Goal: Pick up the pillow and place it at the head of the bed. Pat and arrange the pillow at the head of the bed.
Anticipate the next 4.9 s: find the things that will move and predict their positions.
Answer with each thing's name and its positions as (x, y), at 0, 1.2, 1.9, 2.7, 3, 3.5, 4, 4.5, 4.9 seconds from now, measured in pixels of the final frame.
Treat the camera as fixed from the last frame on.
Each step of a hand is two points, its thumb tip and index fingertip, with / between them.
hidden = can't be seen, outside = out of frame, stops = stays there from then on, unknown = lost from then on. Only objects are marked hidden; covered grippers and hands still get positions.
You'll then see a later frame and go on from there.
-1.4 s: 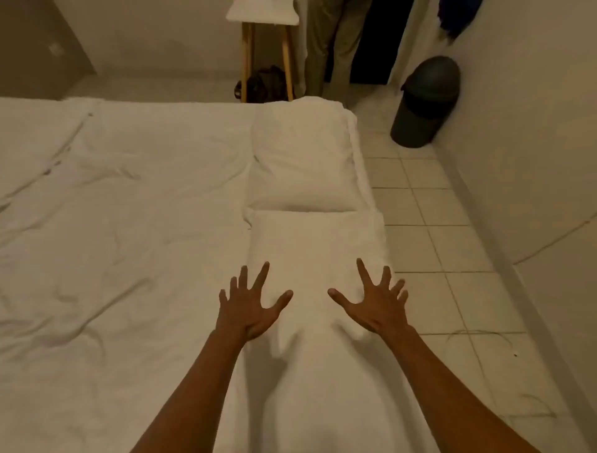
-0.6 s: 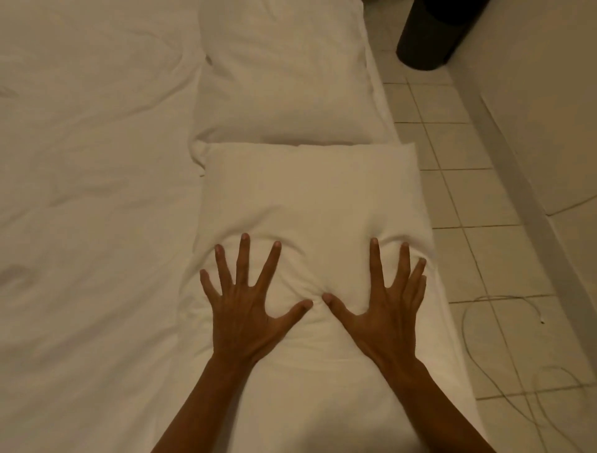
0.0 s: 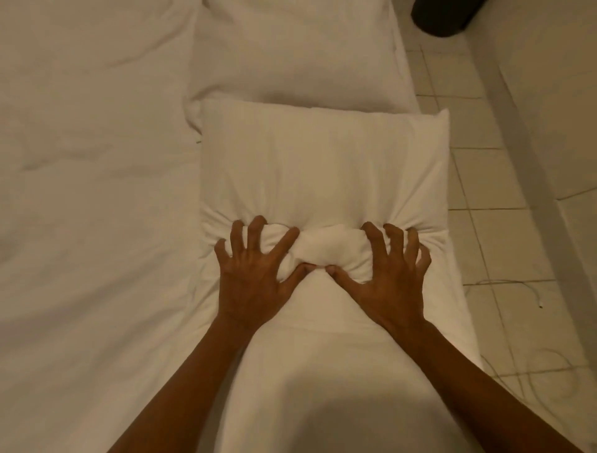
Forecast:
white pillow: (326, 285) hidden hidden hidden hidden hidden outside outside outside

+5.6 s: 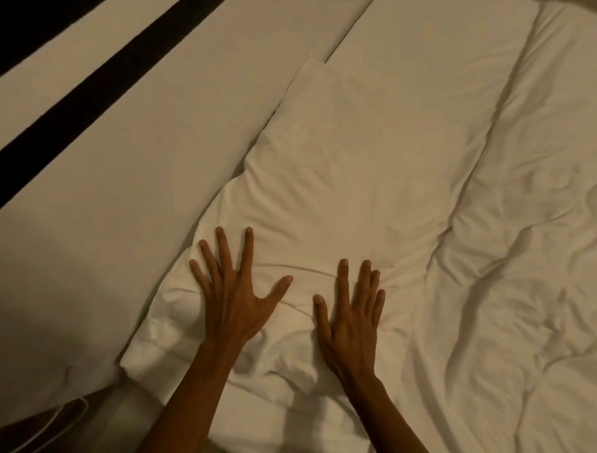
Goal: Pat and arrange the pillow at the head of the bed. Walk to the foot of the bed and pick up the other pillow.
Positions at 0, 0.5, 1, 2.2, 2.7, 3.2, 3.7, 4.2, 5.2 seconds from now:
left hand: (288, 278)/(245, 232) (279, 319)/(225, 265) (282, 319)/(220, 256) (288, 326)/(247, 273) (303, 271)/(286, 223) (315, 202)/(306, 166) (305, 223)/(296, 186) (319, 291)/(292, 252) unknown
right hand: (321, 297)/(348, 263) (316, 359)/(342, 321) (334, 311)/(371, 273) (322, 356)/(391, 313) (328, 280)/(373, 250) (345, 219)/(381, 194) (334, 235)/(367, 211) (392, 280)/(421, 251) unknown

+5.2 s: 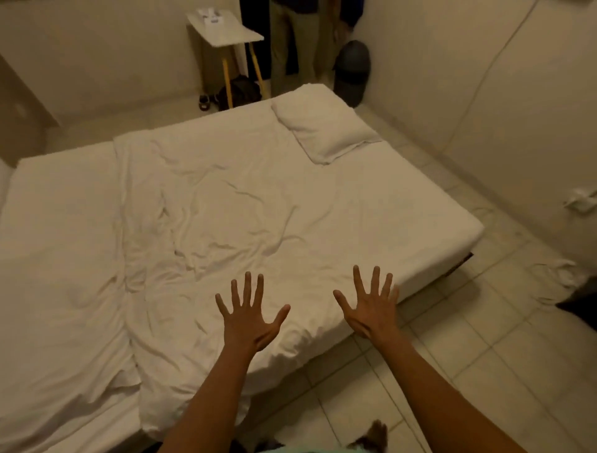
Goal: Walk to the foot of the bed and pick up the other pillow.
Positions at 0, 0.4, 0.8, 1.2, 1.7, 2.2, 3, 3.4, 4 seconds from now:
left hand: (286, 305)/(258, 274) (447, 265)/(408, 240) (512, 207)/(475, 190) (560, 166)/(526, 155) (551, 142)/(520, 138) (502, 108)/(474, 111) (426, 72)/(405, 88) (387, 66)/(371, 81) (338, 95)/(336, 108)
right hand: (337, 290)/(358, 265) (494, 263)/(496, 243) (544, 218)/(559, 201) (578, 173)/(585, 164) (569, 135)/(569, 127) (509, 105)/(504, 97) (421, 62)/(403, 63) (377, 61)/(362, 56) (319, 84)/(304, 84)

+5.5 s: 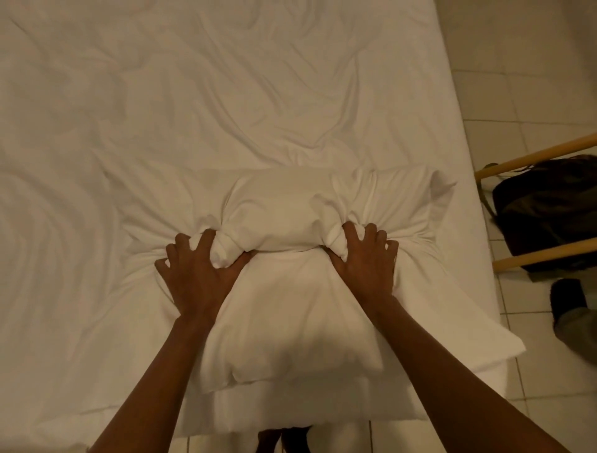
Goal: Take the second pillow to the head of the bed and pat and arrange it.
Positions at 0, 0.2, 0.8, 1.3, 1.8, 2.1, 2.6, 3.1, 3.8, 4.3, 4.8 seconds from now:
left hand: (252, 249)/(214, 240) (256, 252)/(212, 236) (260, 324)/(261, 214) (268, 293)/(264, 244) (270, 292)/(265, 243) (278, 283)/(267, 240) (279, 273)/(264, 241) (277, 264)/(258, 245) (277, 243)/(261, 240) (271, 225)/(255, 232) (271, 216)/(253, 221)
right hand: (326, 244)/(349, 232) (328, 247)/(352, 228) (319, 311)/(315, 207) (300, 292)/(301, 234) (299, 285)/(307, 235) (300, 285)/(308, 238) (295, 270)/(305, 234) (291, 261)/(312, 231) (301, 235)/(309, 228) (291, 229)/(315, 230) (298, 219)/(325, 224)

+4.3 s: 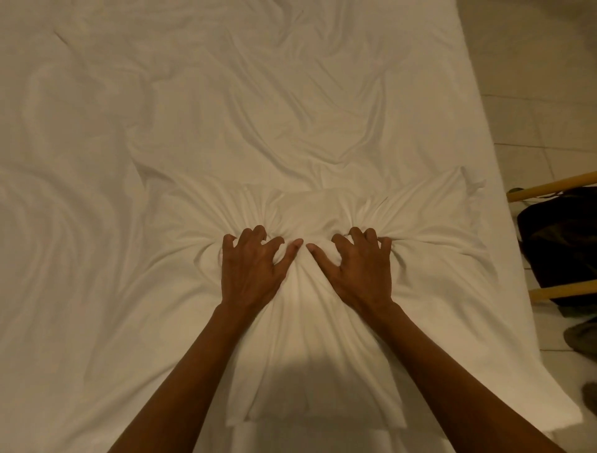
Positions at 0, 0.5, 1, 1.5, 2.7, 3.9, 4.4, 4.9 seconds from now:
white pillow: (308, 285) (316, 283) hidden hidden hidden outside outside outside
left hand: (293, 240)/(274, 247) (297, 230)/(275, 234) unknown
right hand: (313, 246)/(337, 248) (325, 235)/(351, 242) unknown

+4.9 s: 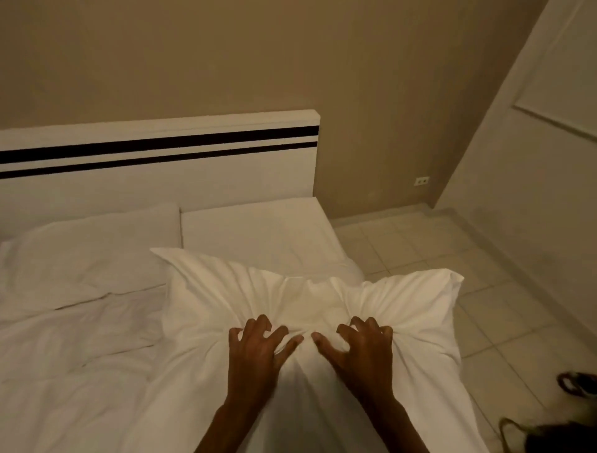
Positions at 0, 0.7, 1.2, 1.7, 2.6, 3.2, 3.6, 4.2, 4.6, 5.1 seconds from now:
white pillow: (308, 364) (233, 294) (282, 250) (308, 215) (252, 215) (253, 223) (254, 227) stops
left hand: (292, 331)/(282, 335) (211, 260)/(206, 267) (262, 222)/(255, 231) (291, 191)/(284, 200) (243, 203)/(237, 203) (246, 219)/(237, 213) (245, 218)/(238, 211) (235, 242)/(215, 230) (220, 251)/(208, 245) (238, 233)/(233, 228)
right hand: (317, 330)/(340, 340) (235, 254)/(260, 263) (280, 217)/(292, 223) (306, 189)/(315, 196) (254, 201)/(262, 201) (259, 218)/(264, 209) (258, 217)/(262, 207) (274, 230)/(281, 221) (282, 227)/(294, 229) (273, 229)/(278, 226)

